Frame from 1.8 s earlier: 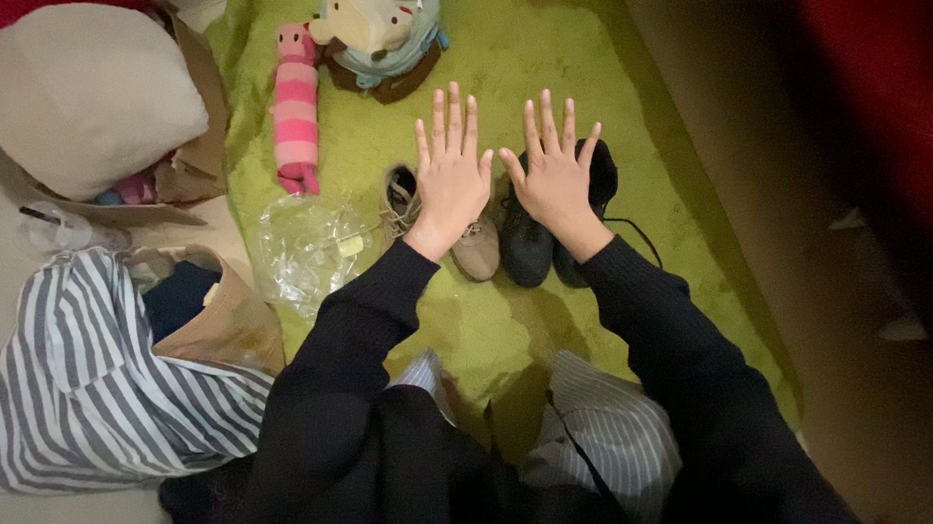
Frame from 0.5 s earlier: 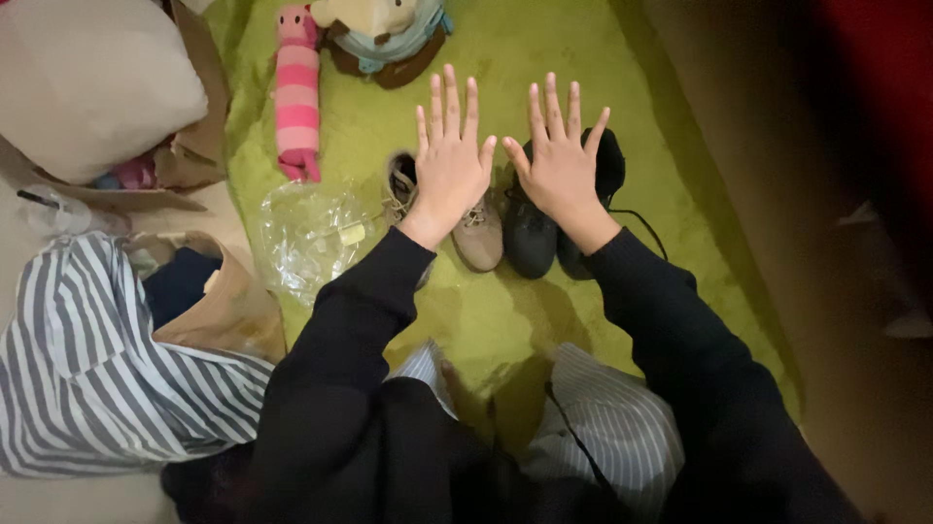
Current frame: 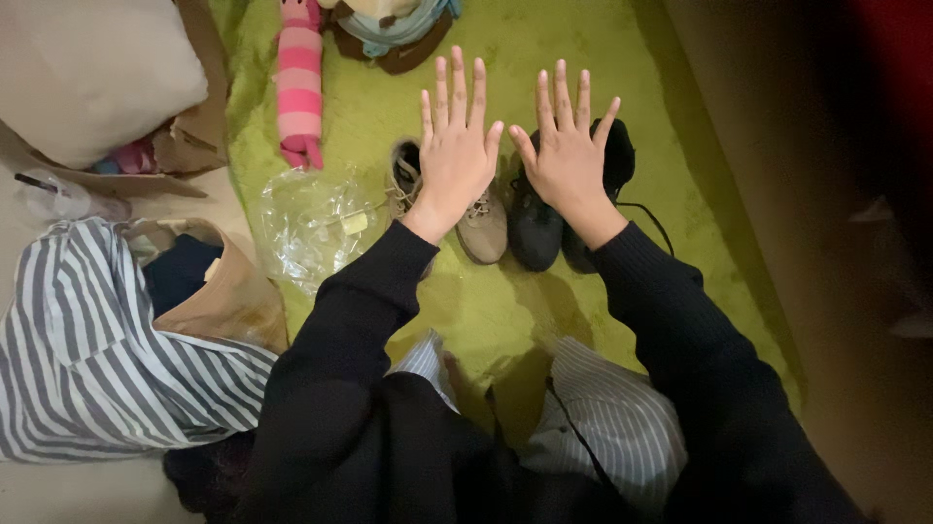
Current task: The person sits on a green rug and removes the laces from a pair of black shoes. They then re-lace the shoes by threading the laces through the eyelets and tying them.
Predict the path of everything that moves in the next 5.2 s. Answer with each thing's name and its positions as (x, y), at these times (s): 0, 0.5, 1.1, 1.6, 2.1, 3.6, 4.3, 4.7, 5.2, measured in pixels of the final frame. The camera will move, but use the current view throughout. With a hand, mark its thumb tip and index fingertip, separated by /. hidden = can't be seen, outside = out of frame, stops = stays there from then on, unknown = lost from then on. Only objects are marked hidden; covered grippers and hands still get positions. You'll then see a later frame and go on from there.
beige lace-up boot: (407, 186) (407, 186) (413, 171) (408, 184) (401, 192) (354, 200) (295, 204) stops
beige lace-up boot: (481, 214) (481, 214) (475, 166) (467, 157) (457, 157) (399, 189) (343, 187) stops
black shoe: (534, 215) (534, 215) (534, 215) (534, 215) (534, 215) (457, 183) (406, 180) stops
black shoe: (604, 186) (604, 186) (604, 186) (604, 186) (604, 186) (515, 178) (472, 184) stops
black shoelace: (650, 214) (650, 214) (650, 214) (650, 214) (650, 214) (650, 214) (522, 177) (494, 172) (470, 185)
left hand: (500, 122)/(475, 61) (474, 137)/(464, 105) (458, 205)/(456, 202) (409, 183)/(404, 171) (405, 183)/(399, 182) (367, 156)/(361, 156) (376, 197)/(374, 193) (447, 185)/(447, 167) (464, 193)/(452, 190)

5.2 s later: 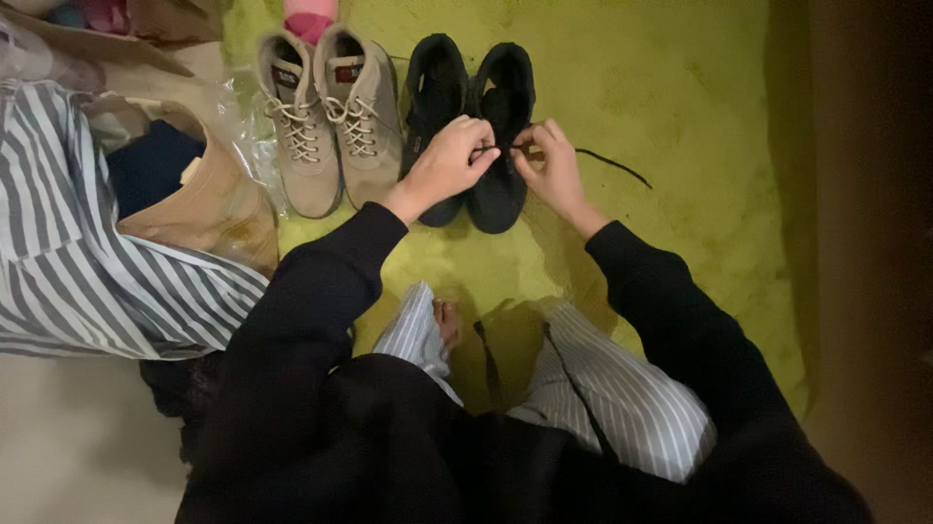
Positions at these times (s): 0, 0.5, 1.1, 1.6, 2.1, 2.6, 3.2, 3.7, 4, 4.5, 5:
black shoe: (500, 137) (502, 139) (600, 153) (618, 165) (612, 163) (605, 162) (579, 172) (574, 162) (573, 160) (575, 154) (567, 157)
black shoelace: (510, 148) (531, 136) (566, 108) (634, 185) (641, 189) (624, 189) (603, 164) (550, 164) (643, 200) (656, 197) (640, 191)
left hand: (499, 154)/(486, 147) (472, 121)/(466, 117) (540, 93)/(524, 102) (570, 228)/(595, 217) (590, 192)/(589, 180) (599, 192)/(596, 192) (560, 168)/(563, 180) (505, 166)/(501, 177) (533, 195)/(524, 218) (549, 121)/(518, 97) (565, 128)/(540, 131)
right hand: (513, 151)/(518, 139) (534, 138)/(540, 135) (622, 140)/(626, 144) (668, 187)/(666, 192) (666, 199)/(670, 197) (628, 157)/(649, 147) (635, 134)/(635, 158) (624, 133)/(628, 160) (619, 136)/(625, 151) (586, 150)/(601, 147) (561, 187)/(571, 178)

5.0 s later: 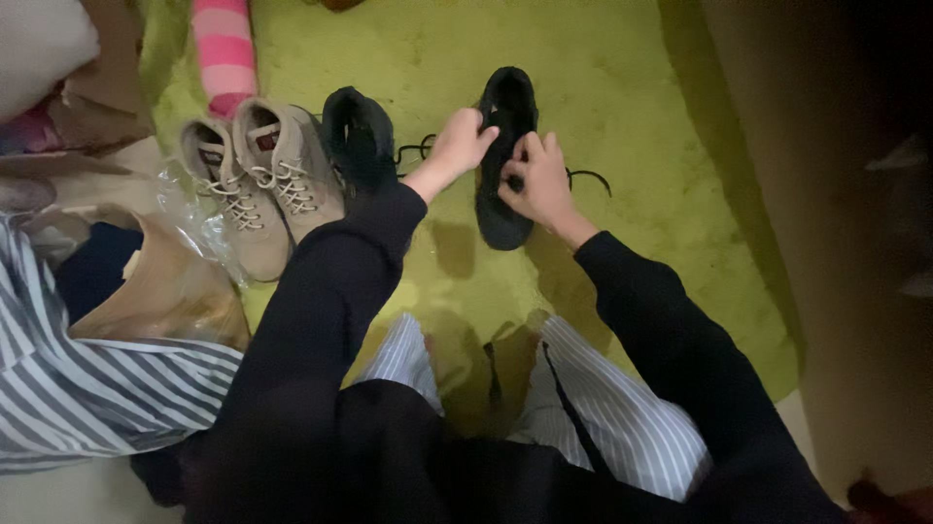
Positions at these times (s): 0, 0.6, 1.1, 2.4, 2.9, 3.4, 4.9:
black shoelace: (577, 175) (553, 179) (554, 178) (554, 176) (545, 203) (539, 192) (464, 154)
left hand: (498, 129)/(476, 138) (497, 131)/(474, 139) (490, 137)/(474, 137) (488, 124)/(474, 115) (500, 160)/(499, 162) (505, 184)/(497, 178) (459, 113)/(463, 122)
right hand: (503, 187)/(510, 177) (484, 229)/(496, 226) (495, 266)/(521, 260) (540, 222)/(534, 212) (518, 141)/(541, 114) (528, 143)/(538, 150) (526, 160)/(529, 158)

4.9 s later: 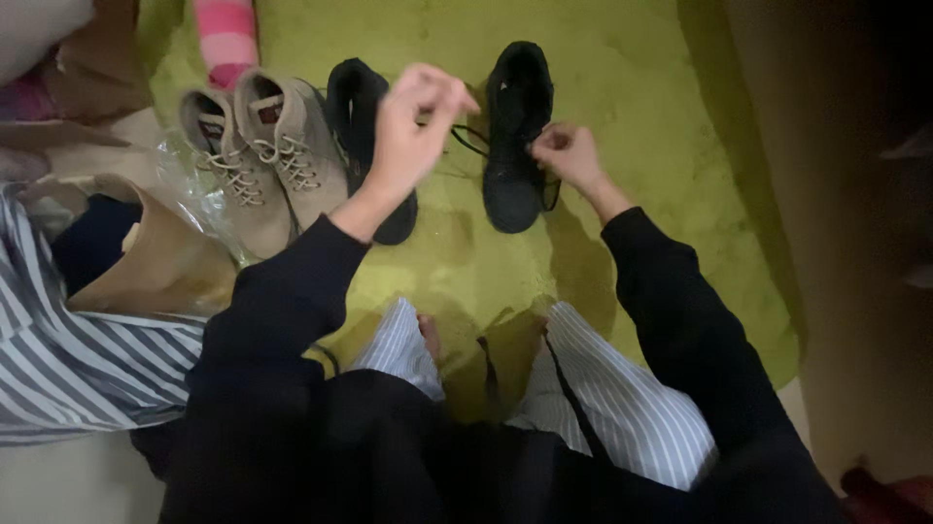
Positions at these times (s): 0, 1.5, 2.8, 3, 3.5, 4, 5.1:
black shoelace: (471, 140) (555, 176) (579, 180) (577, 188) (480, 216) (483, 218) (493, 239)
left hand: (466, 97)/(470, 107) (499, 121)/(485, 144) (500, 119)/(484, 144) (499, 118)/(483, 144) (510, 114)/(488, 139) (501, 155)/(489, 150) (532, 137)/(515, 125)
right hand: (533, 147)/(535, 146) (566, 205)/(562, 200) (509, 168)/(516, 163) (507, 171)/(518, 163) (466, 296)/(466, 284) (502, 270)/(518, 273) (523, 154)/(530, 152)

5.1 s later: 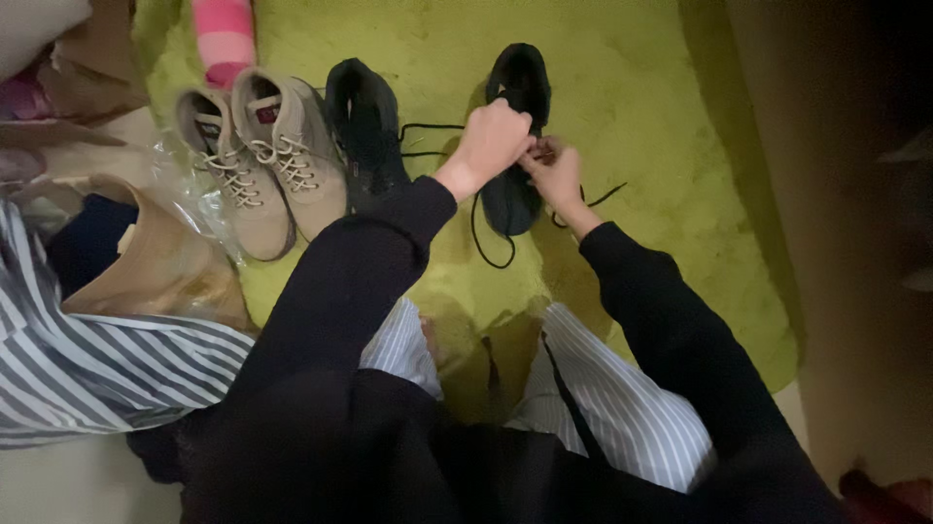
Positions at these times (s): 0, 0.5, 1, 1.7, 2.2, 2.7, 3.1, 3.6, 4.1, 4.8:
black shoelace: (491, 240) (491, 239) (491, 240) (574, 163) (608, 143) (574, 130) (575, 133) (572, 144) (572, 158) (578, 158)
left hand: (532, 138)/(515, 126) (517, 117)/(518, 115) (520, 125)/(518, 120) (521, 124)/(517, 115) (501, 168)/(487, 157) (515, 124)/(518, 144) (515, 122)/(535, 90) (496, 142)/(513, 115) (473, 139)/(489, 121) (509, 158)/(517, 140)
right hand: (523, 155)/(530, 153) (533, 152)/(532, 156) (562, 155)/(549, 161) (643, 163)/(647, 180) (694, 118)/(678, 125) (537, 164)/(542, 155) (522, 160)/(525, 160) (531, 165)/(524, 168) (612, 175)/(612, 174) (615, 172)/(616, 155)

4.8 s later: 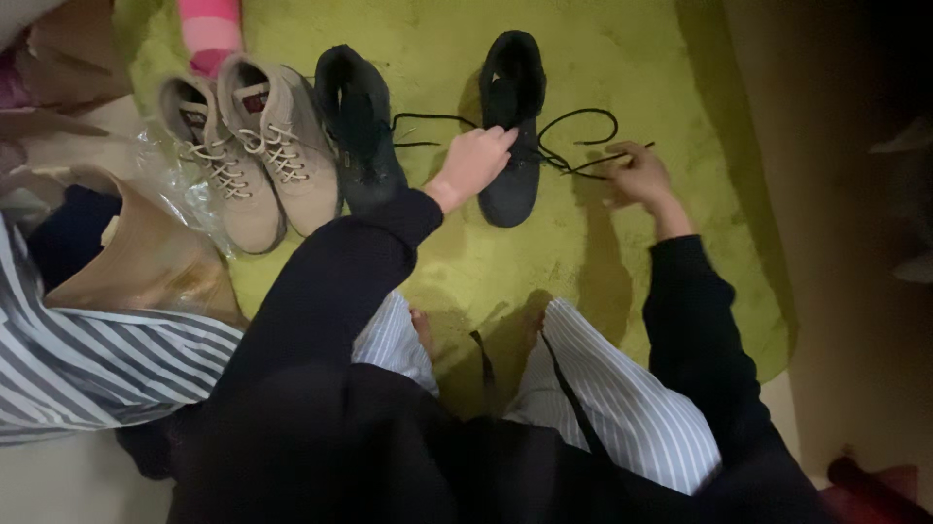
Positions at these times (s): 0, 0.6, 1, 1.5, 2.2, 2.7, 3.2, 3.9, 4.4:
black shoelace: (576, 153) (584, 142) (581, 142) (567, 167) (568, 145) (575, 124) (565, 148) (571, 141) (571, 140)
left hand: (506, 153)/(514, 135) (509, 117)/(507, 89) (509, 114)/(502, 97) (504, 112)/(499, 94) (509, 112)/(504, 91) (510, 113)/(506, 91) (517, 113)/(512, 91) (510, 165)/(512, 161) (505, 161)/(506, 155)
right hand: (612, 167)/(614, 150) (510, 163)/(518, 158) (519, 223)/(534, 220) (591, 250)/(583, 240) (576, 166)/(594, 145) (548, 139)/(557, 139) (465, 230)/(457, 213) (526, 181)/(520, 167) (522, 173)/(522, 160)

